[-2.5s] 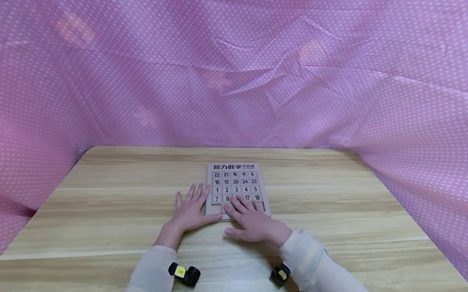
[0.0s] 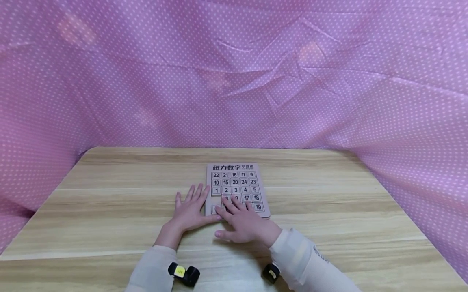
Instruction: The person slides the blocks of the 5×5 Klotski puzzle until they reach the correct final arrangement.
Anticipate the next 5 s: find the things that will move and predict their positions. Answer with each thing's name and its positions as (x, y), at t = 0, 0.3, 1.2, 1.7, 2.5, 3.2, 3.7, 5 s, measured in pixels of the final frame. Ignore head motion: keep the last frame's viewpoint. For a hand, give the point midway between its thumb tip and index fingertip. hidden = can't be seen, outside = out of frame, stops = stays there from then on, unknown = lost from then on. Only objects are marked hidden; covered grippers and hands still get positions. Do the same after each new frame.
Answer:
number 8 tile: (227, 198) (227, 198) (227, 198) (220, 199) (216, 200) stops
number 9 tile: (237, 197) (237, 197) (237, 197) (230, 199) stops
number 17 tile: (246, 198) (246, 198) (246, 198) (240, 198) stops
number 18 tile: (257, 198) (257, 198) (252, 198) (250, 198) stops

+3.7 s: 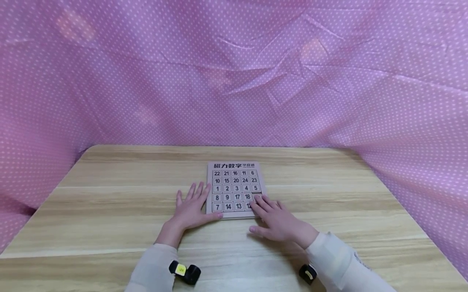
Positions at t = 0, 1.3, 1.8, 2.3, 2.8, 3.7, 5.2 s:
number 7 tile: (218, 207) hidden hidden (227, 208) (228, 209) hidden (229, 208)
number 8 tile: (217, 198) (217, 198) (217, 198) (217, 198) (217, 198) (218, 204) (218, 209)

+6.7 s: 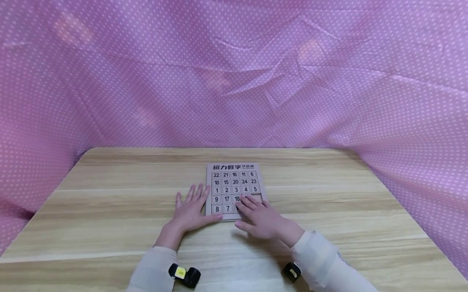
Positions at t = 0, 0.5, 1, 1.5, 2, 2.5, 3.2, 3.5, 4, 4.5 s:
number 8 tile: (217, 209) (217, 209) (217, 209) (217, 209) (217, 209) hidden hidden hidden (228, 209) (228, 209)
right hand: (232, 212) (249, 216) (248, 211) unknown

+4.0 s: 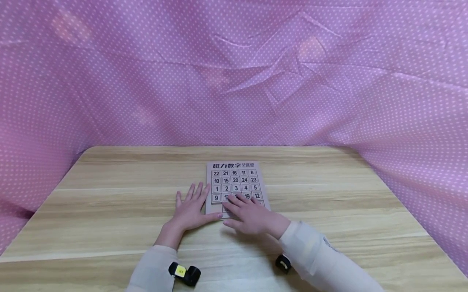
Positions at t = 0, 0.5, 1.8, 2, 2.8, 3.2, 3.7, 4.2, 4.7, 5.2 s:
number 2 tile: (227, 189) (227, 189) (227, 189) (227, 189) (227, 189) (220, 189) stops
number 3 tile: (236, 188) (236, 188) (236, 188) (236, 188) (236, 188) (229, 188) stops
number 4 tile: (246, 188) (246, 188) (246, 188) (246, 188) (246, 188) (239, 187) stops
number 5 tile: (255, 187) (255, 187) (255, 187) (255, 187) (255, 187) (249, 187) stops
number 9 tile: (216, 198) (216, 198) (217, 206) stops
right hand: (219, 211) (210, 202) unknown

